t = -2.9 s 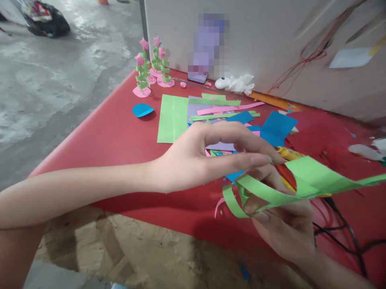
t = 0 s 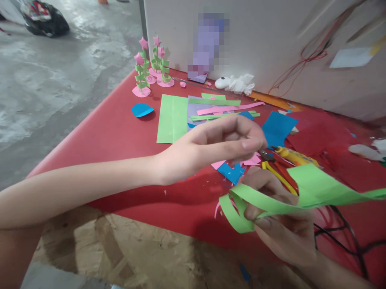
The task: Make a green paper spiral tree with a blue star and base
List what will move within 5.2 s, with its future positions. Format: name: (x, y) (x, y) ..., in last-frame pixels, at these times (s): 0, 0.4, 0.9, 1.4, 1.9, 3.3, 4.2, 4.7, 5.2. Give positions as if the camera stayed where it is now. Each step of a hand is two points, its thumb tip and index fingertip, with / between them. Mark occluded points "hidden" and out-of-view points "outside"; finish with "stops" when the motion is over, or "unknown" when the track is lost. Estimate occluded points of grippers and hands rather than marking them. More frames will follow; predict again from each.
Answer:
green paper spiral tree with blue star: (299, 197) (299, 198) (299, 197) (299, 198) (298, 198) (298, 199) (298, 198) (344, 199) (351, 164)
left hand: (263, 143)/(259, 151) (263, 185)/(265, 195) (260, 157)/(265, 174) (265, 143)/(257, 155) (251, 174)/(260, 182) (262, 178)/(255, 189) (245, 171)/(255, 176) (236, 143)/(269, 140) (259, 133)/(268, 141)
right hand: (251, 216)/(245, 222) (253, 218)/(252, 218) (256, 220)/(245, 225) (253, 220)/(247, 223) (253, 219)/(245, 224) (251, 219)/(246, 223) (255, 221)/(249, 224) (280, 214)/(269, 213) (312, 179)/(307, 184)

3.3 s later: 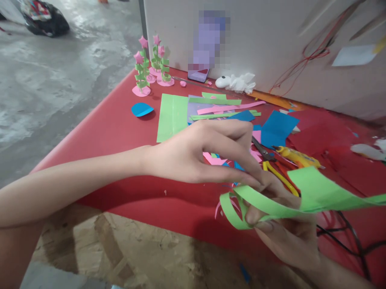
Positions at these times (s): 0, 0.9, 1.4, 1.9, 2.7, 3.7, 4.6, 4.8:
green paper spiral tree with blue star: (300, 200) (301, 200) (348, 201) (356, 165) (269, 132) (266, 134) stops
left hand: (264, 179)/(256, 191) (245, 172)/(257, 177) (236, 144)/(271, 140) (260, 133)/(270, 141) (228, 168)/(218, 160) (227, 159)/(222, 161) (224, 159)/(226, 157) (224, 160)/(221, 162)
right hand: (252, 220)/(246, 225) (256, 222)/(249, 226) (282, 215)/(271, 215) (315, 180)/(310, 185) (255, 155)/(256, 153) (252, 153)/(253, 150) stops

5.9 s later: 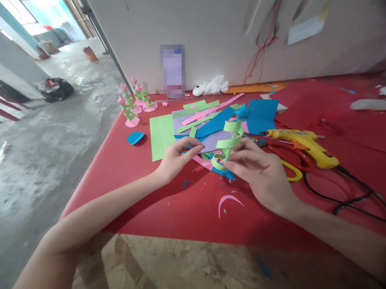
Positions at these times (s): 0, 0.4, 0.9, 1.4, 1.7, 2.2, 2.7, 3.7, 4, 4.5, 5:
green paper spiral tree with blue star: (230, 142) (230, 143) (222, 150) (222, 152) (227, 154) (217, 149) (210, 135) (213, 143) (213, 144) (214, 137) (217, 138)
left hand: (203, 145)/(201, 149) (216, 165)/(217, 155) (220, 166)/(213, 155) (219, 163)/(209, 157) (219, 164)/(211, 167) (221, 173)/(212, 163) (213, 157)/(194, 154) (216, 166)/(200, 160) (213, 163)/(208, 163) (219, 164)/(208, 165) (216, 163)/(209, 158)
right hand: (221, 162)/(224, 166) (221, 164)/(222, 168) (215, 169)/(213, 173) (220, 167)/(215, 176) (219, 164)/(216, 174) (219, 162)/(217, 168) (220, 156)/(221, 154) (220, 167)/(219, 169) (220, 168)/(216, 166) (218, 167)/(220, 169) (216, 169)/(216, 167)

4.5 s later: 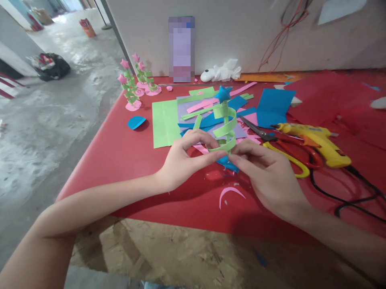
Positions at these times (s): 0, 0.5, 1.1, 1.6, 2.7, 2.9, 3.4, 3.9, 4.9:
green paper spiral tree with blue star: (226, 124) (229, 125) (226, 126) (225, 128) (226, 132) (227, 131) (224, 128) (226, 126) (228, 138)
left hand: (229, 154)/(216, 154) (225, 152)/(217, 147) (226, 153)/(219, 155) (225, 154)/(220, 156) (227, 159)/(225, 159) (226, 158)/(225, 158) (224, 154)/(223, 156) (225, 155)/(223, 158) (223, 162)/(218, 164)
right hand: (226, 156)/(228, 159) (224, 159)/(223, 157) (224, 158)/(226, 163) (222, 160)/(224, 166) (220, 160)/(224, 165) (221, 159)/(223, 163) (220, 161)/(224, 167) (222, 161)/(222, 166) (308, 153)/(323, 154)

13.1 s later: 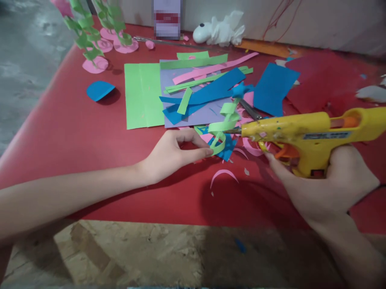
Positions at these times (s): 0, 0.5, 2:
yellow hot glue gun: (314, 138) (324, 118) hidden
right hand: (262, 148)/(313, 160) (294, 130)/(324, 134) (272, 93)/(257, 101)

